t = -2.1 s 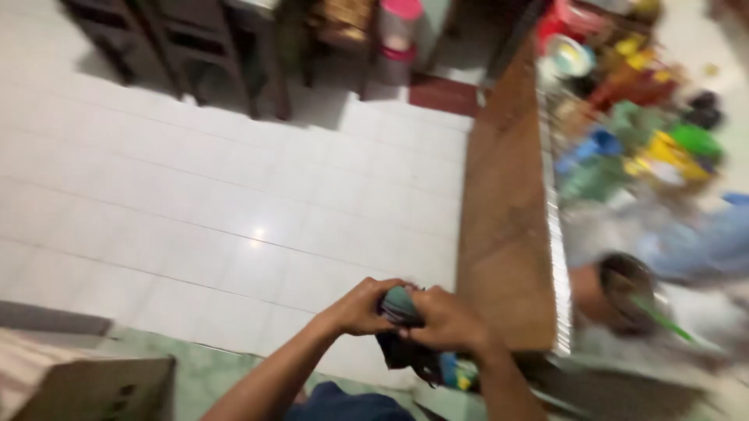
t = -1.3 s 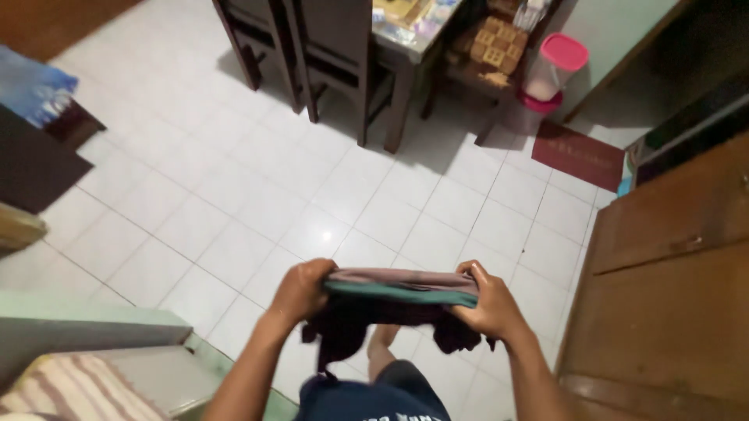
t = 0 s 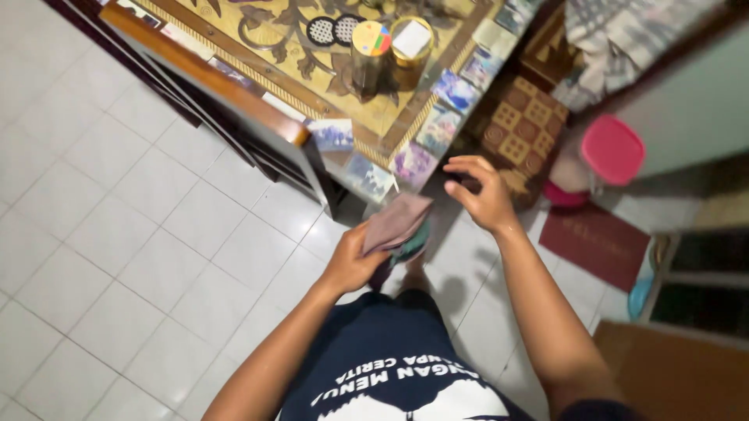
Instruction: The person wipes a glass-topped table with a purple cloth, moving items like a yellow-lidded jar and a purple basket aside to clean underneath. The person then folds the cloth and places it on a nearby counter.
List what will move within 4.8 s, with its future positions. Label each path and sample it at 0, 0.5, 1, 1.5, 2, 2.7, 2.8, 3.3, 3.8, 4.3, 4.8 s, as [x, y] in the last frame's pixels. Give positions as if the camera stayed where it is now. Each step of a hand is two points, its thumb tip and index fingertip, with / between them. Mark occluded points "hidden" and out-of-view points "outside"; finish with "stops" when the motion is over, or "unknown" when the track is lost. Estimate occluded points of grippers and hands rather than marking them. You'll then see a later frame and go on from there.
purple, brown and teal cloth: [398, 230] [416, 186] [448, 209] [461, 257] [463, 149] [471, 58] [477, 51] [497, 26] [485, 41] [463, 73] [467, 70]
gold jar with white paper label: [410, 49] [410, 49] [410, 49] [410, 49] [405, 54] [499, 18] outside outside outside stops
jar with multicolored lid: [371, 55] [371, 55] [371, 55] [371, 55] [371, 55] [371, 55] [371, 55] [371, 55] [371, 55] [367, 60] [401, 48]
left hand: [385, 252]/[393, 226] [412, 210]/[407, 192] [449, 229]/[444, 217] [461, 279]/[452, 257] [468, 169]/[461, 155] [473, 72]/[466, 62] [477, 65]/[471, 56] [495, 36]/[490, 30] [486, 54]/[475, 52] [468, 87]/[454, 89] [471, 82]/[460, 81]
right hand: [450, 187]/[449, 170] [430, 90]/[433, 83] [432, 116]/[422, 112] [434, 179]/[427, 178] [413, 70]/[422, 14] [492, 24]/outside outside outside [435, 36]/[429, 23] [375, 81]/[364, 38] [405, 64]/[396, 32]

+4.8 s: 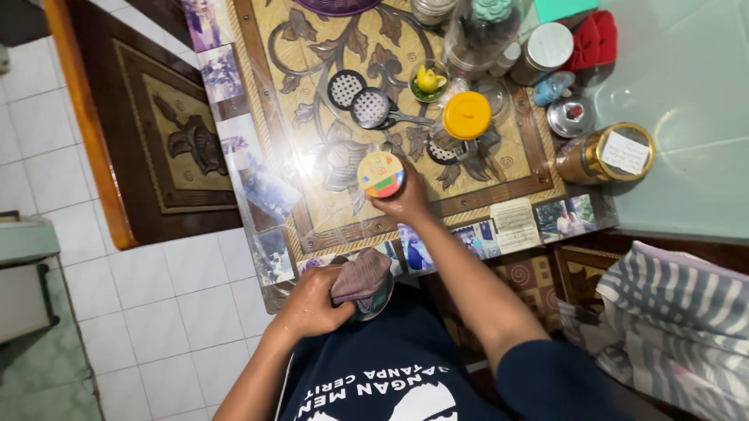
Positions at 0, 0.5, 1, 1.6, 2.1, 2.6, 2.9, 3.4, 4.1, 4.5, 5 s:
purple, brown and teal cloth: [364, 282] [384, 283] [388, 283] [390, 281] [388, 278] [388, 278] [390, 274] [406, 257] [438, 310] outside outside
jar with multicolored lid: [382, 175] [432, 174] [430, 172] [430, 172] [431, 174] [436, 167] [435, 166] [442, 163] stops
small kitchen knife: [487, 164] [487, 164] [487, 164] [487, 164] [487, 164] [487, 164] [487, 164] [487, 169] [529, 271] outside outside
left hand: [347, 302]/[347, 287] [365, 301]/[360, 290] [370, 303]/[368, 290] [371, 301]/[369, 288] [371, 299]/[372, 283] [371, 297]/[364, 287] [372, 295]/[369, 283] [390, 279]/[391, 261] [413, 322]/[424, 303] outside/[445, 420] outside
right hand: [368, 196]/[387, 158] [422, 198]/[437, 158] [460, 151]/[465, 151] [470, 158]/[477, 159] [410, 204]/[455, 171] [416, 183]/[452, 156] [413, 182]/[457, 162] [486, 178]/[495, 160] [524, 301]/[535, 294] outside outside

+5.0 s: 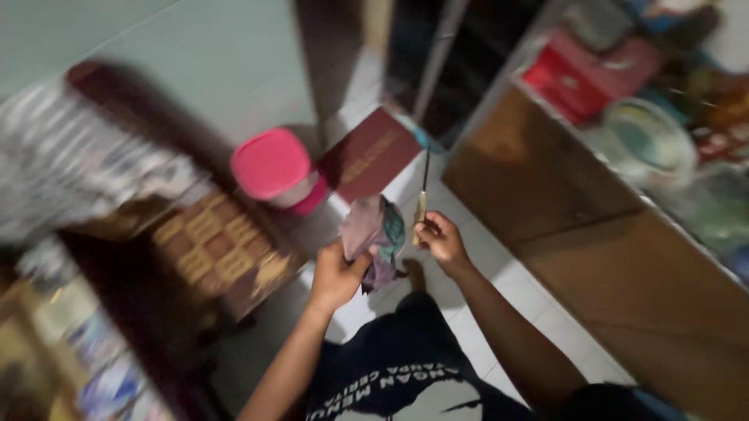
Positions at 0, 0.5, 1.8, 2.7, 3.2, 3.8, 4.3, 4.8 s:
purple, brown and teal cloth: [373, 237] [513, 168] [280, 304] [6, 336] [32, 327] [25, 325] [65, 280] [71, 316]
small kitchen knife: [423, 196] [672, 106] hidden hidden hidden hidden hidden hidden
left hand: [371, 251]/[371, 240] [507, 180]/[508, 175] [253, 379]/[242, 382] [76, 377]/[42, 372] [76, 411]/[72, 409] [54, 418]/[50, 415] outside/[53, 418] [64, 416]/[59, 412]
right hand: [417, 225]/[415, 220] [647, 125]/[639, 134] [302, 225]/[278, 223] [106, 301]/[63, 288] [21, 365]/outside [11, 356]/outside [36, 296]/[19, 256] [81, 339]/[45, 316]

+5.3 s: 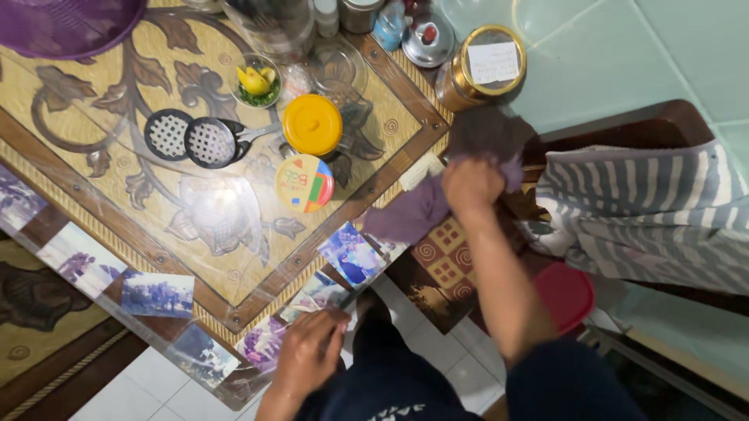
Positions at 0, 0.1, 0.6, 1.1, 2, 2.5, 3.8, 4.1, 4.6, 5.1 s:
purple, brown and teal cloth: [456, 181] [432, 197] [439, 194] [449, 184] [427, 173] [431, 153] [227, 269] [225, 297] [176, 284] [184, 302]
left hand: [341, 326]/[344, 319] [343, 325]/[347, 321] [344, 317]/[346, 312] [351, 312]/[355, 306] [366, 319]/[368, 313] [363, 318]/[366, 311] [251, 419]/[252, 415] outside outside [214, 394]/[184, 391]
right hand: [452, 165]/[467, 169] [437, 193]/[440, 193] [433, 187]/[452, 166] [434, 183]/[446, 153] [413, 217]/[395, 216] [400, 213]/[374, 191] [212, 308]/[179, 269] [216, 367]/[185, 330] [172, 325]/[135, 280] [206, 348]/[172, 312]

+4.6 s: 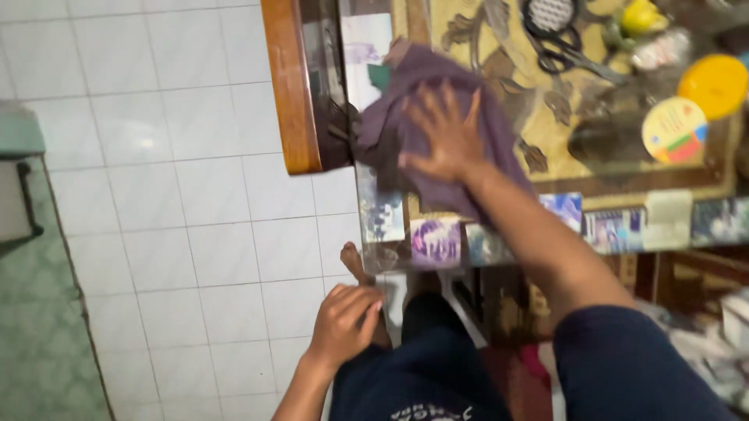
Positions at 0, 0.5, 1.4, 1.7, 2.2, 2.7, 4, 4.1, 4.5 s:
purple, brown and teal cloth: [435, 131] [428, 151] [514, 331] [509, 282] [459, 170] [464, 157] [426, 63] [433, 61] [420, 203]
left hand: [376, 302]/[378, 298] [412, 244]/[389, 222] [371, 342]/[363, 345] [392, 234]/[378, 219] [404, 245]/[362, 219] [435, 240]/[419, 214] [379, 266]/[375, 255] [376, 258]/[371, 249] [343, 301]/[341, 291]
right hand: [399, 162]/[404, 101] [413, 202]/[410, 151] [651, 311]/[642, 250] [674, 206]/[702, 131] [478, 195]/[491, 160] [423, 224]/[423, 163] [385, 84]/[400, 24] [388, 84]/[400, 28] [401, 267]/[397, 226]

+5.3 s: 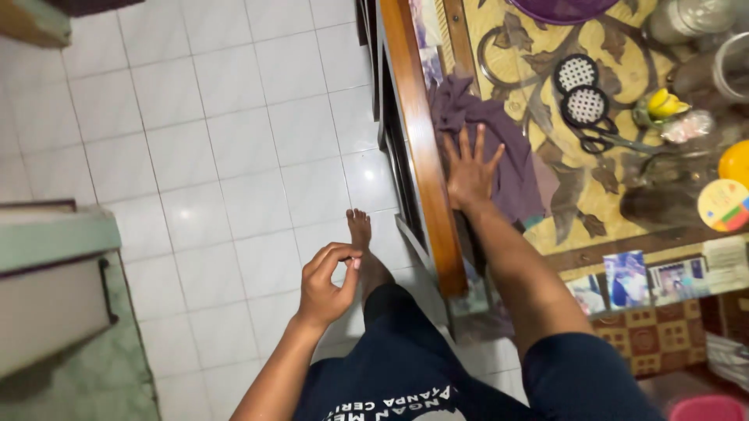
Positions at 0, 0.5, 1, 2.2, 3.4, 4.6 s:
purple, brown and teal cloth: [489, 158] [453, 50] outside outside outside outside
left hand: [356, 260]/[356, 254] [302, 82]/[303, 75] outside outside outside outside
right hand: [444, 178]/[448, 136] [400, 67]/[423, 29] outside outside outside outside

